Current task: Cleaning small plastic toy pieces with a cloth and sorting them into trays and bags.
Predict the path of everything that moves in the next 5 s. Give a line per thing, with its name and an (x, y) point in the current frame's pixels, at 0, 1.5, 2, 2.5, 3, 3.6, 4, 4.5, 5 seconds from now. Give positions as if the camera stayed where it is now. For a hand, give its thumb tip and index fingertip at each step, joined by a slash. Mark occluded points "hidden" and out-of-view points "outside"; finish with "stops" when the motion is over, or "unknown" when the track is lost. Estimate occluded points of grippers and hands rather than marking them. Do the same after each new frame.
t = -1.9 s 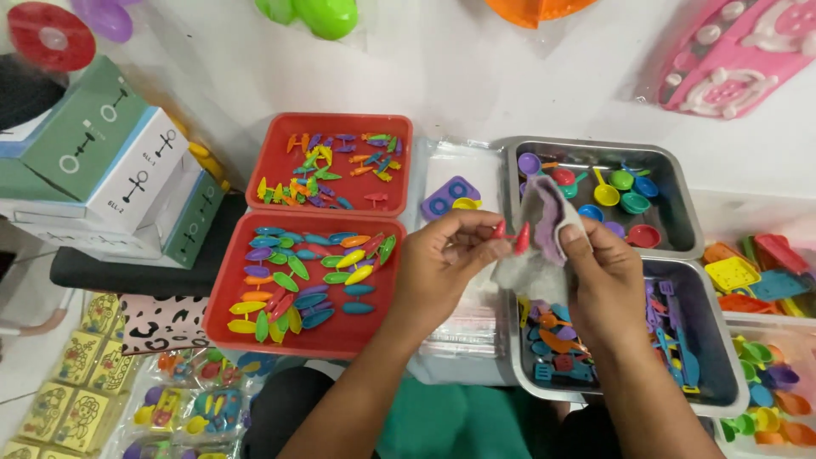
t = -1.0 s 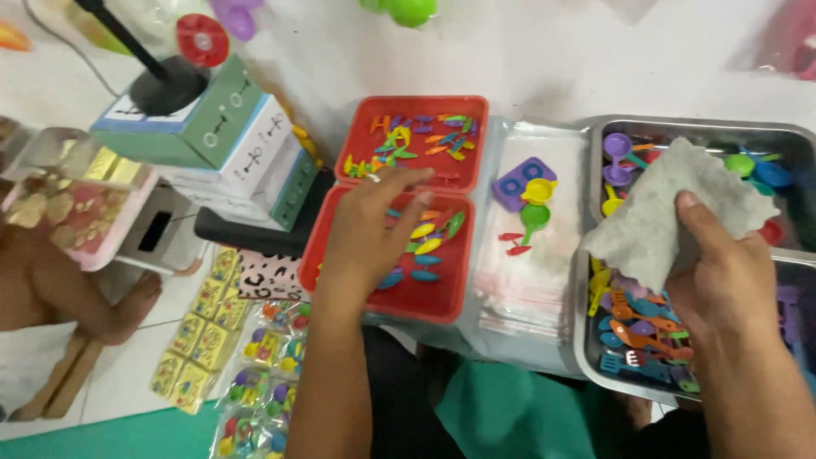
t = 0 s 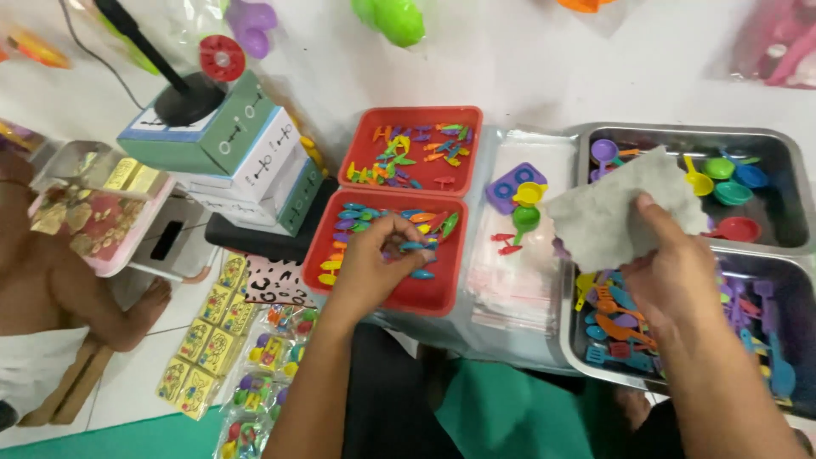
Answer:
gray cleaning cloth: (621, 212) (560, 270) (551, 236) (561, 243) (594, 217) (604, 212) (589, 228) (585, 225) (661, 215)
teal toy fish pair: (412, 246) hidden hidden (561, 256) (572, 222) (606, 212) (603, 245) (585, 237) (538, 248)
left hand: (431, 261)/(418, 246) (543, 239)/(547, 232) (541, 231)/(549, 225) (551, 230)/(553, 219) (558, 237)/(558, 211) (564, 245)/(571, 205) (556, 242)/(568, 203) (578, 244)/(570, 209) (522, 228)/(536, 212)
right hand: (650, 207)/(643, 193) (571, 256)/(574, 271) (559, 247)/(564, 263) (576, 240)/(566, 245) (625, 225)/(600, 224) (616, 224)/(604, 209) (615, 222)/(591, 217) (603, 222)/(587, 227) (668, 206)/(667, 198)

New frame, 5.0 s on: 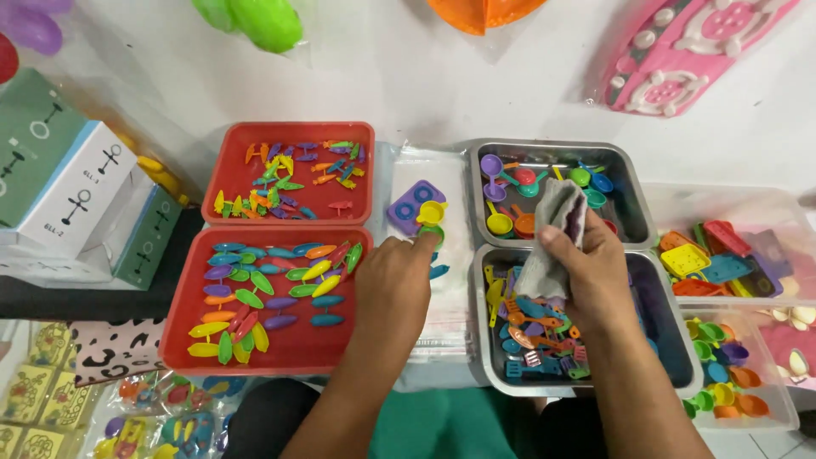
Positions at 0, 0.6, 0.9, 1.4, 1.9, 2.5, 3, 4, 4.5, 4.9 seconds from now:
gray cleaning cloth: (553, 237) (522, 251) (499, 262) (528, 256) (464, 157) stops
teal toy fish pair: (439, 270) (420, 247) stops
clear plastic bag: hidden hidden hidden (419, 285) (419, 285) (419, 285) (419, 285) (421, 298) (433, 278) (315, 267)
left hand: (425, 256)/(437, 238) (431, 254)/(438, 243) (490, 268)/(488, 238) (433, 272)/(429, 242) (406, 290)/(410, 275) (424, 327)/(434, 333) (417, 324)/(428, 328) (409, 283)/(423, 268) (406, 268)/(418, 263) (237, 256)/(265, 237)
right hand: (554, 225)/(549, 216) (544, 232)/(531, 233) (533, 253)/(516, 249) (547, 252)/(535, 236) (487, 161)/(510, 123) (421, 258)/(414, 253) (426, 211)/(412, 190) (433, 291)/(424, 287) (432, 249)/(431, 245) (406, 248)/(411, 240)

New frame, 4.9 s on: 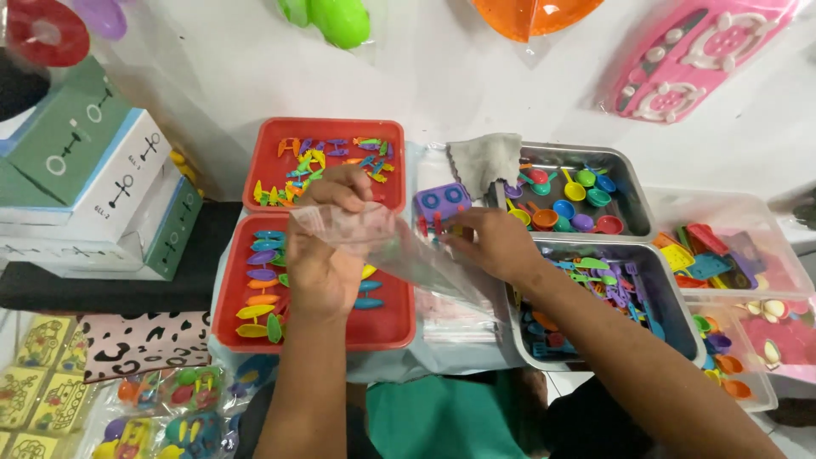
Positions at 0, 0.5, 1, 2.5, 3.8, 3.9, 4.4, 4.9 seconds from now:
purple toy stove: (442, 204) (442, 204) (442, 204) (440, 208) (532, 248) (532, 248) (547, 221) (540, 228)
clear plastic bag: (389, 249) (452, 234) (483, 230) (476, 282) (513, 291) stops
left hand: (354, 224)/(371, 210) (359, 193)/(427, 176) (491, 254)/(493, 240) (479, 293)/(483, 292) (513, 274)/(521, 263) (518, 268)/(524, 262) stops
right hand: (447, 243)/(450, 236) (473, 290)/(480, 276) (515, 275)/(550, 214) (457, 205)/(440, 188) (559, 251)/(549, 240) (559, 248)/(549, 237) (569, 237)/(572, 219) (564, 240)/(563, 216)

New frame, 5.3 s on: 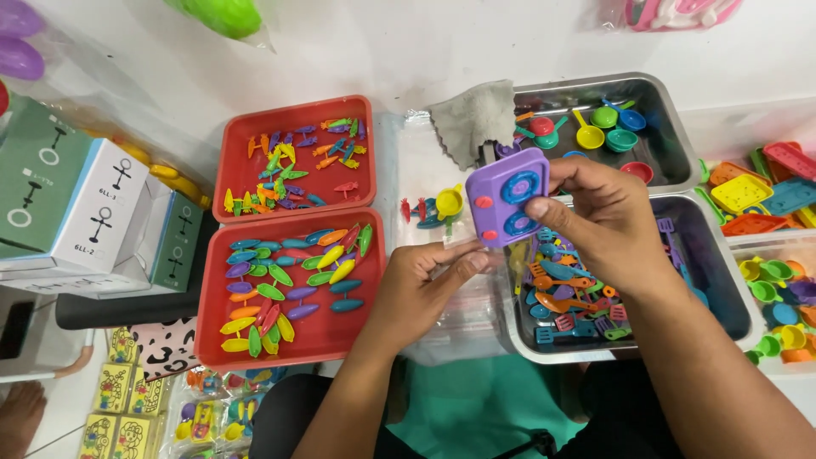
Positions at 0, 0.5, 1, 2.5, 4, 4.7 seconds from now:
purple toy stove: (509, 196) (514, 195) (509, 192) (496, 208) (500, 218) (498, 228)
left hand: (479, 262)/(487, 245) (473, 258)/(484, 237) (482, 264)/(488, 251) (476, 251)/(486, 232) (460, 247)/(483, 240) (475, 268)/(486, 251)
right hand: (533, 211)/(528, 183) (536, 209)/(536, 183) (531, 206)/(527, 178) (511, 214)/(505, 182) (516, 224)/(511, 183) (509, 236)/(501, 197)

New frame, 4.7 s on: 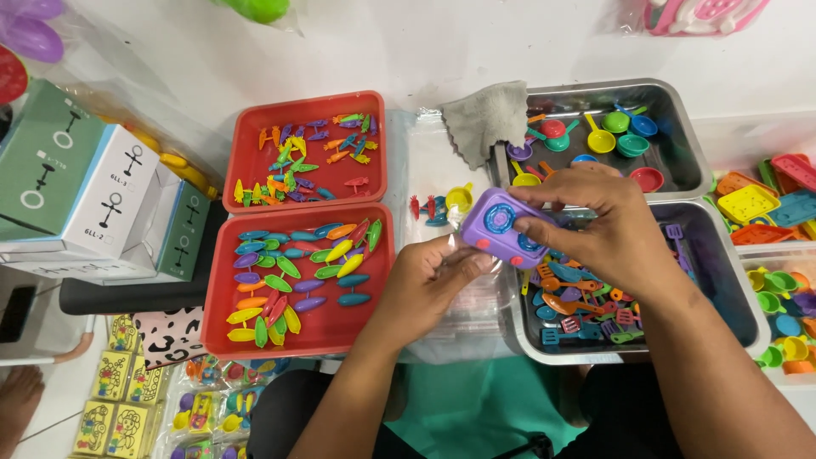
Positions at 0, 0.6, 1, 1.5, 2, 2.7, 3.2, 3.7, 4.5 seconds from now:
purple toy stove: (507, 228) (503, 232) (507, 241) (502, 244) (492, 261) (485, 274) (475, 271) (471, 254) (467, 268)
clear plastic bag: (474, 293) (475, 304) (478, 307) (476, 304) (473, 314) (471, 317) (461, 306) (464, 294) (468, 299)
left hand: (484, 267)/(495, 251) (482, 266)/(494, 250) (482, 267)/(495, 253) (480, 270)/(494, 244) (482, 276)/(495, 247) (478, 271)/(491, 234) (470, 266)/(479, 218) (462, 240)/(472, 218) (455, 242)/(475, 232)
right hand: (519, 236)/(512, 197) (509, 236)/(515, 211) (511, 240)/(513, 220) (506, 240)/(515, 228) (502, 261)/(505, 243) (482, 305)/(478, 247) (488, 284)/(496, 200) (509, 239)/(503, 225) (498, 263)/(491, 234)

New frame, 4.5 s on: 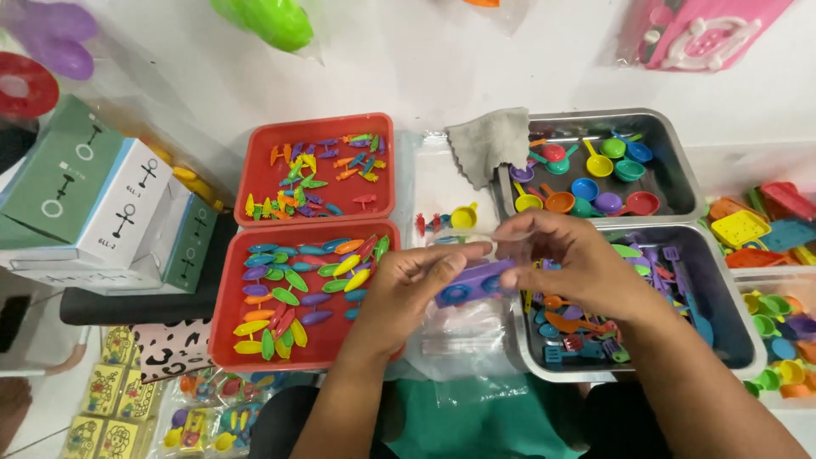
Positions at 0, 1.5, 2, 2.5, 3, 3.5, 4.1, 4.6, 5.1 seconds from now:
purple toy stove: (474, 283) (470, 297) (478, 288) (470, 291) (478, 278) (470, 341) (449, 371) (438, 376) (430, 380)
clear plastic bag: (474, 312) (478, 269) (485, 227) (473, 234) (478, 237) (454, 267) (432, 290) (425, 300) (416, 299)
yellow toy pot: (464, 218) (464, 218) (464, 218) (464, 218) (464, 218) (464, 218) (464, 218) (459, 220) (436, 199)
left hand: (464, 257)/(482, 248) (459, 250)/(477, 241) (462, 273)/(470, 236) (457, 262)/(471, 254) (463, 279)/(476, 267) (441, 245)/(438, 197) (423, 260)/(433, 245) (403, 265)/(413, 249) (401, 266)/(416, 257)
right hand: (503, 279)/(497, 251) (504, 276)/(508, 264) (508, 269)/(498, 261) (509, 272)/(501, 255) (497, 300)/(487, 273) (484, 323)/(473, 312) (519, 251)/(506, 236) (462, 215)/(458, 205) (446, 208)/(435, 189)

